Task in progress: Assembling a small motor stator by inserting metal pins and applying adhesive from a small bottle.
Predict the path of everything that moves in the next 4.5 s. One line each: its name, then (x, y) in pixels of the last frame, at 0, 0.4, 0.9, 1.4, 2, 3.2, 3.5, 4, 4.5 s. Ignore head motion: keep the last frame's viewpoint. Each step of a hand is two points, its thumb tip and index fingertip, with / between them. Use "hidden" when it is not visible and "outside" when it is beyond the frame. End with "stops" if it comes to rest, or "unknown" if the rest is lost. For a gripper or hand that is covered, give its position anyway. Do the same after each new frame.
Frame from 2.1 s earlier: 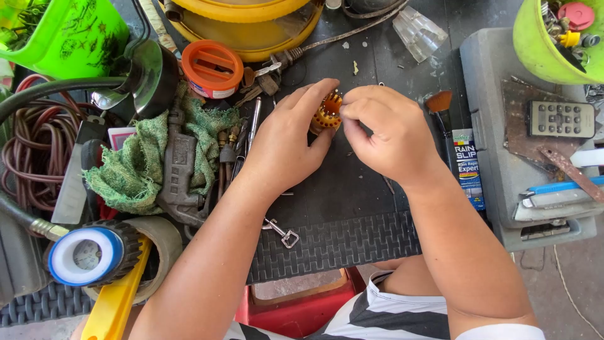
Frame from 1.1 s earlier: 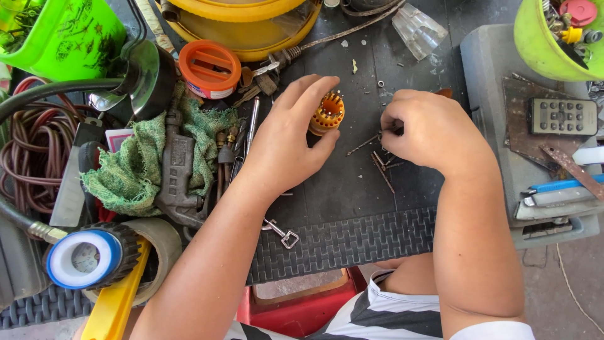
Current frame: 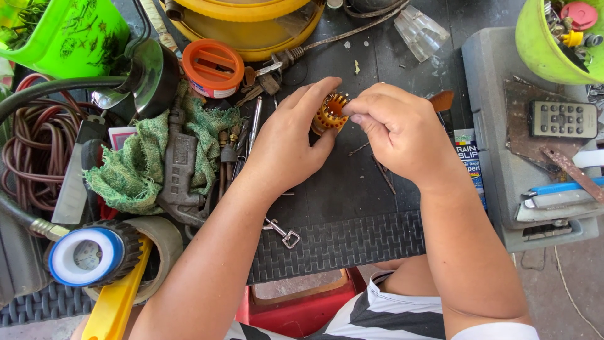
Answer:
small metal pin: hidden hidden hidden hidden hidden hidden (402, 118) (380, 115) (349, 110)
right hand: (360, 110)/(348, 112) (353, 108)/(337, 102) (365, 118)/(334, 99) (422, 111)/(416, 105) (418, 117)/(420, 119) (375, 115)/(374, 113) (408, 107)/(410, 108) (402, 116)/(402, 116) (358, 112)/(357, 114)

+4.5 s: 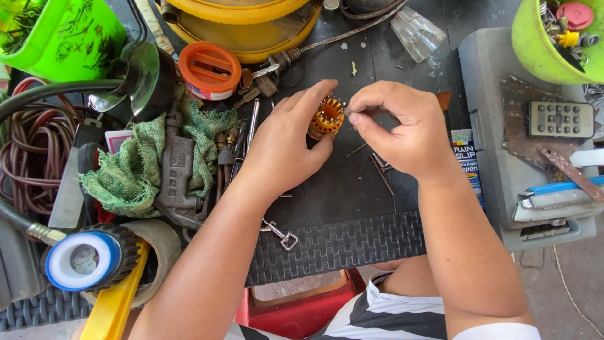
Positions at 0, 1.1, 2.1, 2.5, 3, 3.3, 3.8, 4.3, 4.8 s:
orange cylindrical pin holder: (327, 118) (327, 118) (326, 118) (322, 115) stops
left hand: (329, 134)/(336, 86) (329, 135)/(336, 86) (334, 139)/(335, 86) (316, 133)/(333, 81) (314, 130)/(327, 79) (314, 129)/(327, 79) (325, 132)/(320, 76) stops
right hand: (355, 114)/(354, 115) (352, 113)/(353, 119) (386, 87)/(370, 82) (391, 94)/(379, 79) (376, 141)/(388, 141) (381, 156)/(388, 161) (379, 148)/(382, 153) (346, 115)/(341, 113) (344, 110)/(343, 115)

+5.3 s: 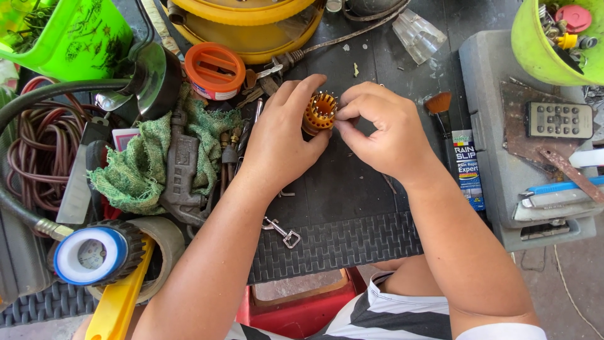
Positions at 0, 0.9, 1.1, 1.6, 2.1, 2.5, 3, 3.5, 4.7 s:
right hand: (338, 119)/(338, 119) (392, 139)/(390, 143) (398, 142)/(394, 144) (383, 129)/(384, 131) (359, 115)/(353, 117) (351, 110)/(345, 113) (352, 112)/(342, 111) (364, 126)/(341, 112) (396, 121)/(394, 124)

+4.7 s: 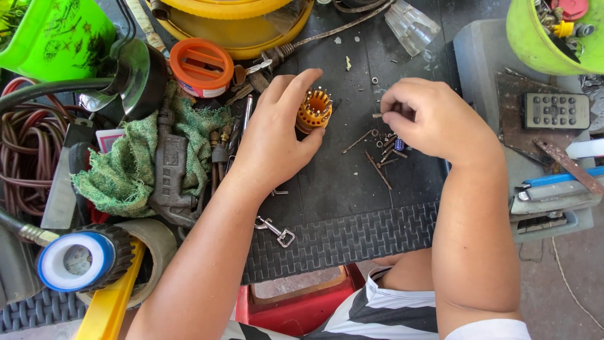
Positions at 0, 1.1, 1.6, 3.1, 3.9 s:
small metal pin: (377, 115) (333, 113) (332, 112) hidden hidden
right hand: (390, 115)/(389, 119) (345, 111)/(340, 117) (345, 112)/(339, 117) (403, 102)/(401, 105) (341, 110)/(343, 112)

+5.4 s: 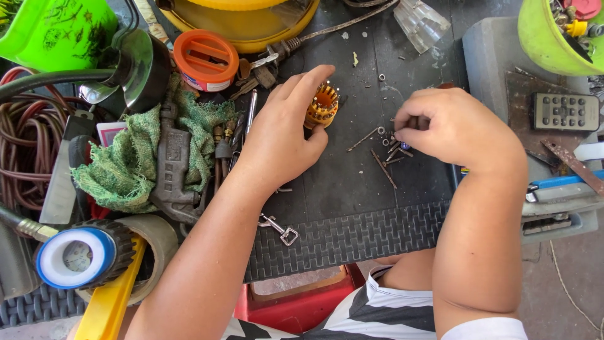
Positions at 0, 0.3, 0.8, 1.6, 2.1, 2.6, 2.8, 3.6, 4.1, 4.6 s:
small metal pin: hidden hidden hidden (362, 105) (341, 107) (336, 108) (334, 107) hidden hidden hidden
right hand: (403, 137)/(399, 137) (419, 129)/(408, 131) (415, 132)/(404, 134) (367, 107)/(361, 98) (354, 103)/(351, 108) (348, 106)/(343, 113) (346, 105)/(341, 112) (375, 100)/(361, 103) (397, 141)/(391, 142) (408, 138)/(410, 146)

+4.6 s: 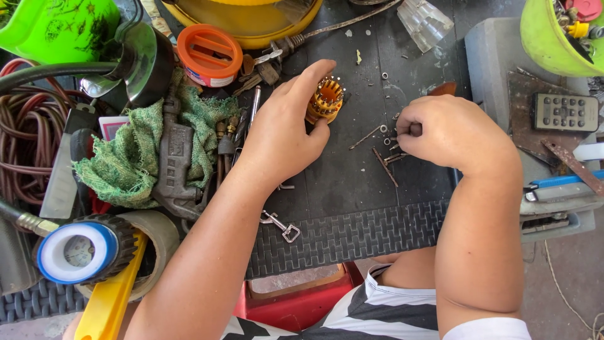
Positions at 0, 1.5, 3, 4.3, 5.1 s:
right hand: (409, 137)/(411, 145) (356, 103)/(349, 97) (354, 102)/(353, 99) (408, 139)/(399, 146) (364, 99)/(358, 96)

